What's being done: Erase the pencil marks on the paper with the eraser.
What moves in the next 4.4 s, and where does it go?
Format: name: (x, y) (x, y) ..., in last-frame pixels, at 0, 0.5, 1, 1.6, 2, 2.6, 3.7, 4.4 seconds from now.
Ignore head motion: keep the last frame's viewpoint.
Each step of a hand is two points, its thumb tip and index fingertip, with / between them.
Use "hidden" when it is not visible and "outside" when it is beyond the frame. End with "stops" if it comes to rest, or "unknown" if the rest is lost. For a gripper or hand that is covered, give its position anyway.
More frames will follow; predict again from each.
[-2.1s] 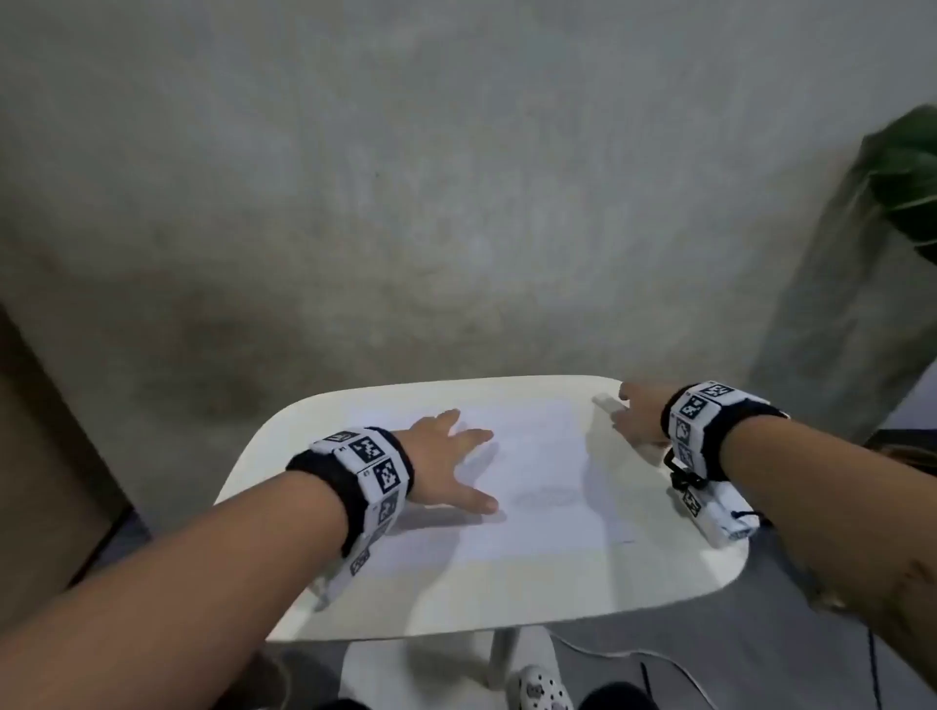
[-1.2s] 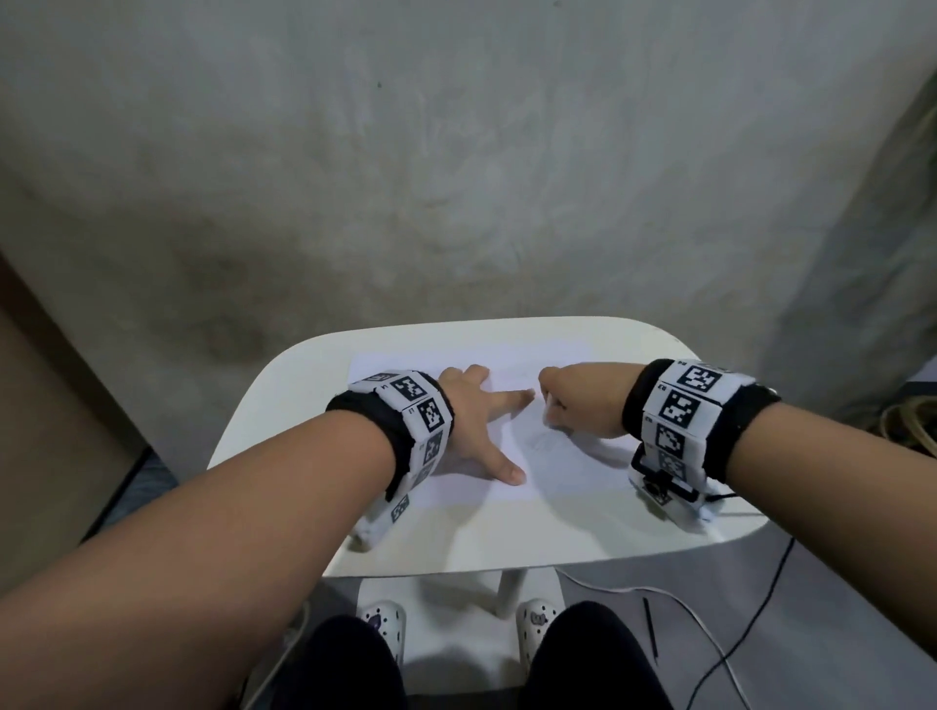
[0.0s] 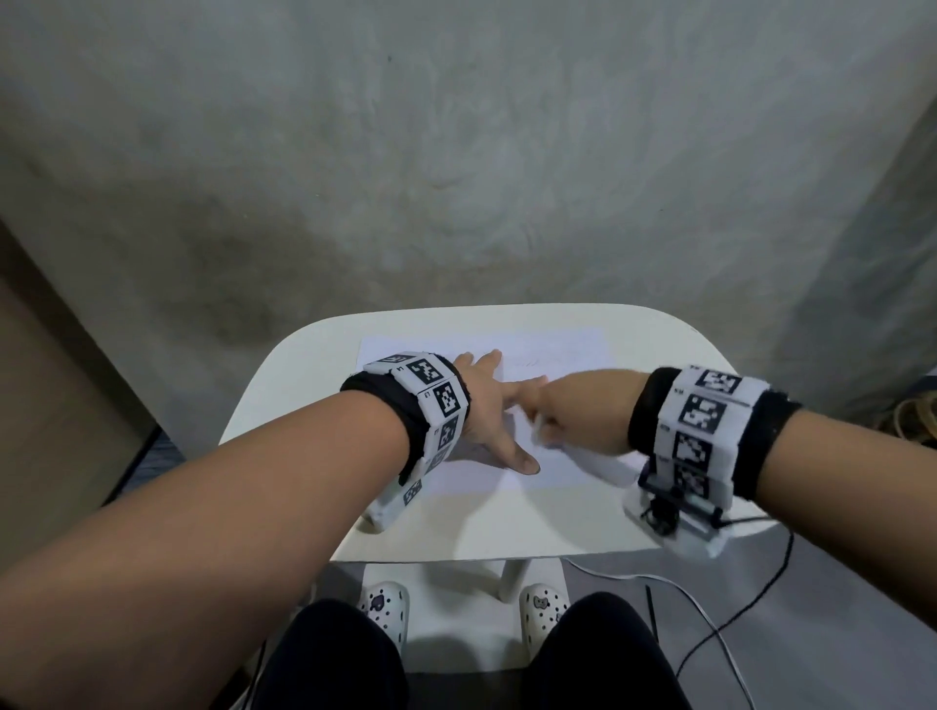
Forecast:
small white eraser: (539, 429) (550, 425) (571, 419) (579, 409) (582, 418) (603, 410) (600, 426) (607, 365)
left hand: (535, 470)/(539, 385) (536, 471)/(543, 377) (537, 471)/(543, 374) (537, 471)/(542, 373) (538, 472)/(544, 373) (537, 472)/(543, 372) (537, 470)/(542, 374) (556, 449)/(555, 345)
right hand: (557, 430)/(533, 420) (558, 422)/(544, 424) (574, 420)/(563, 429) (584, 409)/(576, 405) (588, 425)/(585, 417) (606, 409)/(605, 410) (609, 422)/(608, 420) (618, 370)/(619, 375)

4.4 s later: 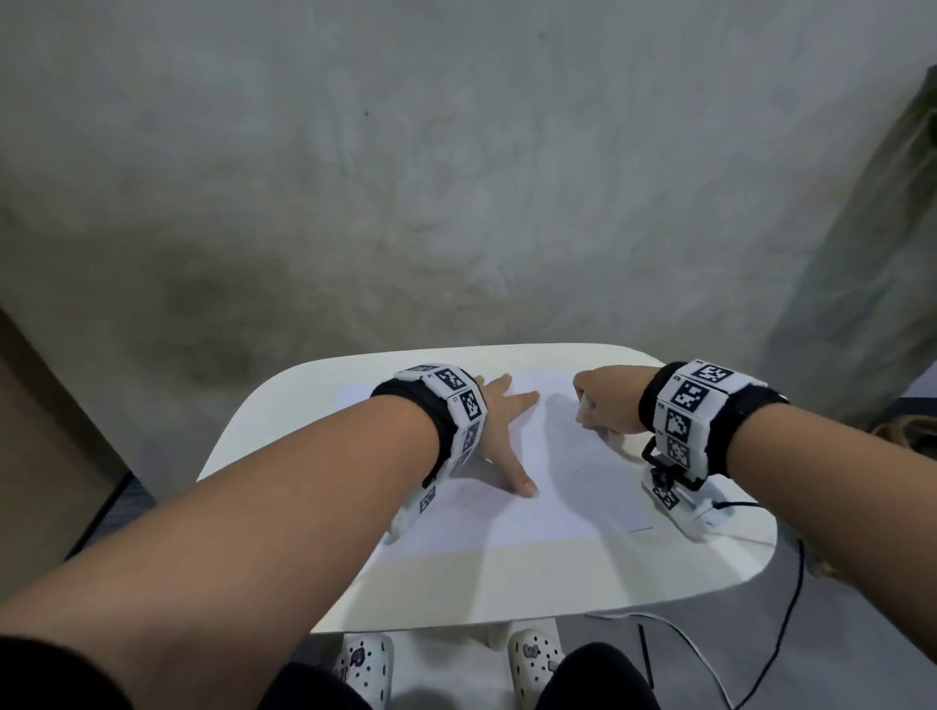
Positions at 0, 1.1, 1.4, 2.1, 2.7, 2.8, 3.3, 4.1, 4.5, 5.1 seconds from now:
small white eraser: (584, 408) (536, 422) (554, 410) (565, 401) (563, 421) (579, 405) (573, 376) (557, 378) (554, 381) (556, 395)
left hand: (535, 497)/(534, 387) (531, 494)/(527, 388) (532, 496)/(524, 387) (534, 495)/(532, 388) (533, 496)/(531, 387) (533, 495)/(531, 387) (533, 498)/(530, 393) (527, 477)/(526, 375) stops
right hand: (596, 413)/(596, 418) (540, 432)/(533, 418) (554, 416)/(556, 407) (562, 408)/(568, 400) (571, 410)/(573, 409) (578, 407)/(582, 406) (581, 378)/(589, 385) (560, 377)/(560, 378) (560, 380)/(562, 380) (560, 394)/(560, 392)

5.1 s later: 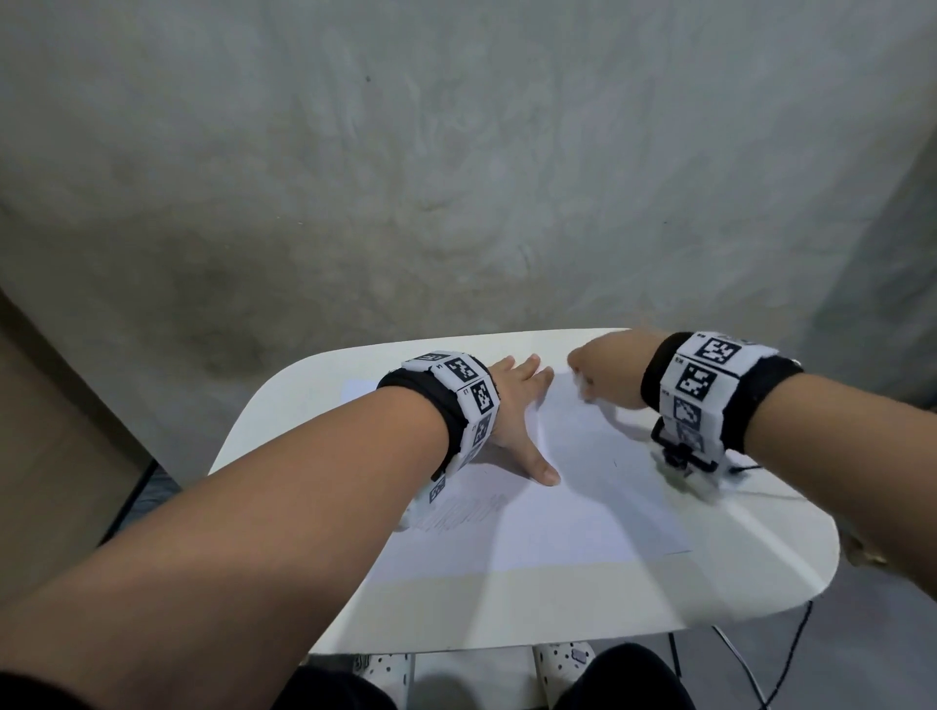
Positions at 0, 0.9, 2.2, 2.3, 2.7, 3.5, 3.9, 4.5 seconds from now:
small white eraser: (581, 388) (572, 375) (552, 393) (567, 378) (529, 402) (527, 401) (542, 382) (509, 410)
left hand: (550, 481)/(546, 365) (550, 480)/(546, 365) (517, 486)/(519, 370) (518, 487)/(520, 368) (517, 487)/(523, 369) (500, 495)/(504, 374) stops
right hand: (586, 387)/(586, 384) (572, 385)/(577, 381) (559, 391)/(566, 390) (568, 383)/(572, 381) (542, 400)/(548, 393) (541, 396)/(540, 396) (547, 391)/(550, 380) (524, 398)/(512, 387)

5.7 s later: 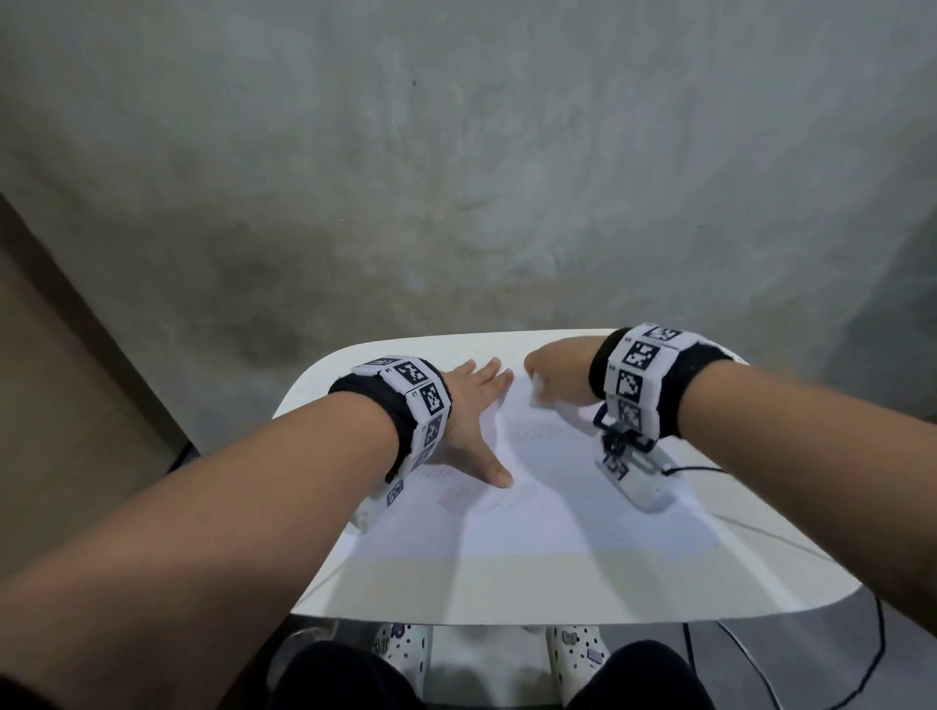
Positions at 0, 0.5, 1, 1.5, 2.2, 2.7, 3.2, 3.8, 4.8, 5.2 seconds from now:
small white eraser: (537, 391) (525, 390) (526, 390) (551, 396) (559, 427) (566, 396) (561, 386) (548, 423) (540, 401) (513, 436)
right hand: (546, 392)/(549, 388) (533, 396)/(535, 386) (532, 391)/(539, 386) (564, 395)/(563, 392) (569, 414)/(567, 416) (574, 397)/(570, 394) (566, 388)/(565, 384) (551, 415)/(550, 410) (542, 403)/(541, 393) (524, 427)/(516, 405)

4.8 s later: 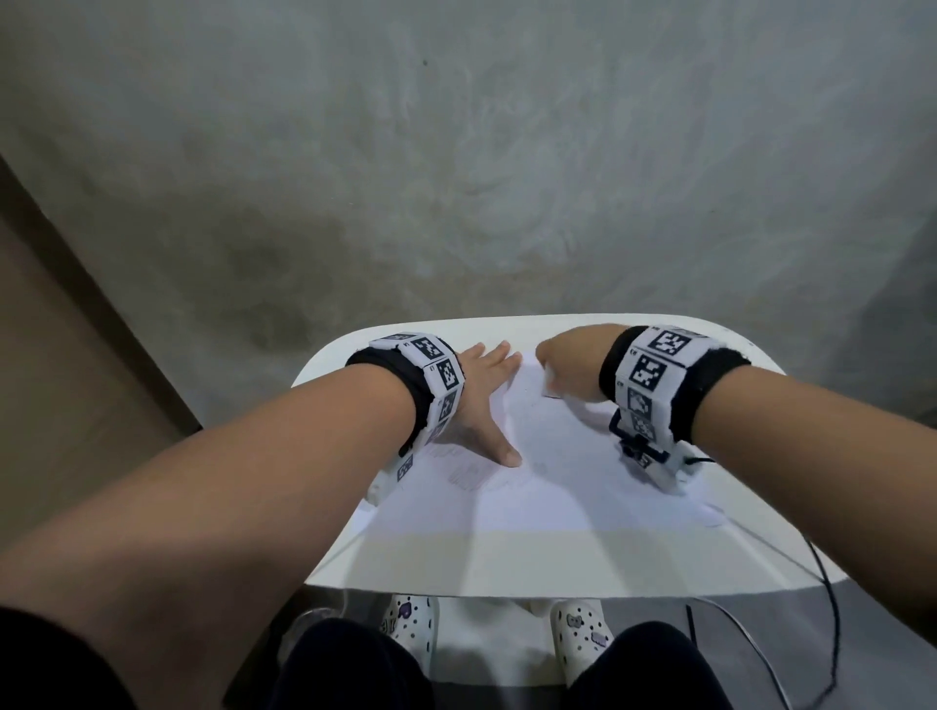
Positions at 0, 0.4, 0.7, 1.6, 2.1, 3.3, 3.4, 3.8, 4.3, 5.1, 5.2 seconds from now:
small white eraser: (549, 384) (522, 417) (554, 377) (534, 384) (502, 411) (551, 383) (531, 417) (574, 386) (585, 402) (535, 418) (533, 422)
left hand: (513, 465)/(515, 352) (511, 463)/(517, 352) (498, 475)/(508, 359) stops
right hand: (551, 385)/(550, 375) (533, 408)/(525, 387) (569, 374)/(573, 375) (536, 393)/(535, 383) (514, 411)/(510, 400) (554, 391)/(559, 386) (542, 410)/(541, 408) (580, 392)/(583, 389) (586, 405)/(593, 403) (536, 418)/(544, 411) (533, 417)/(530, 403)

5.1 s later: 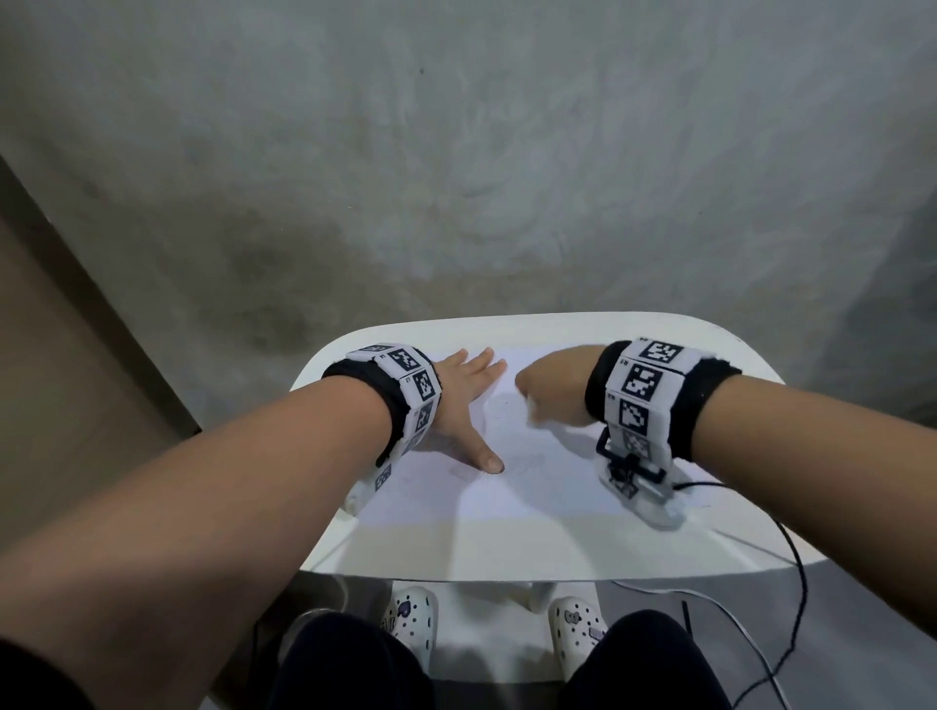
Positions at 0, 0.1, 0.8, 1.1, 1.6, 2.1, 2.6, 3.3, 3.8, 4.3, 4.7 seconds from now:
small white eraser: (531, 411) (530, 415) (527, 440) (541, 435) (541, 454) (552, 392) (519, 455) (526, 435) (488, 487) (507, 447) (521, 417)
left hand: (493, 471)/(502, 360) (492, 471)/(501, 360) (494, 470)/(501, 360) (494, 471)/(501, 359) (492, 471)/(500, 360) (497, 471)/(505, 360) (472, 514)/(507, 389) (472, 512)/(506, 388) (473, 512)/(507, 389) (474, 514)/(512, 390) (444, 510)/(479, 390)
right hand: (532, 411)/(540, 405) (529, 411)/(526, 397) (536, 439)/(533, 422) (542, 434)/(543, 426) (545, 450)/(547, 449) (558, 391)/(555, 379) (542, 463)/(535, 448) (527, 435)/(527, 424) (507, 478)/(491, 465) (514, 438)/(506, 420) (530, 414)/(540, 415)

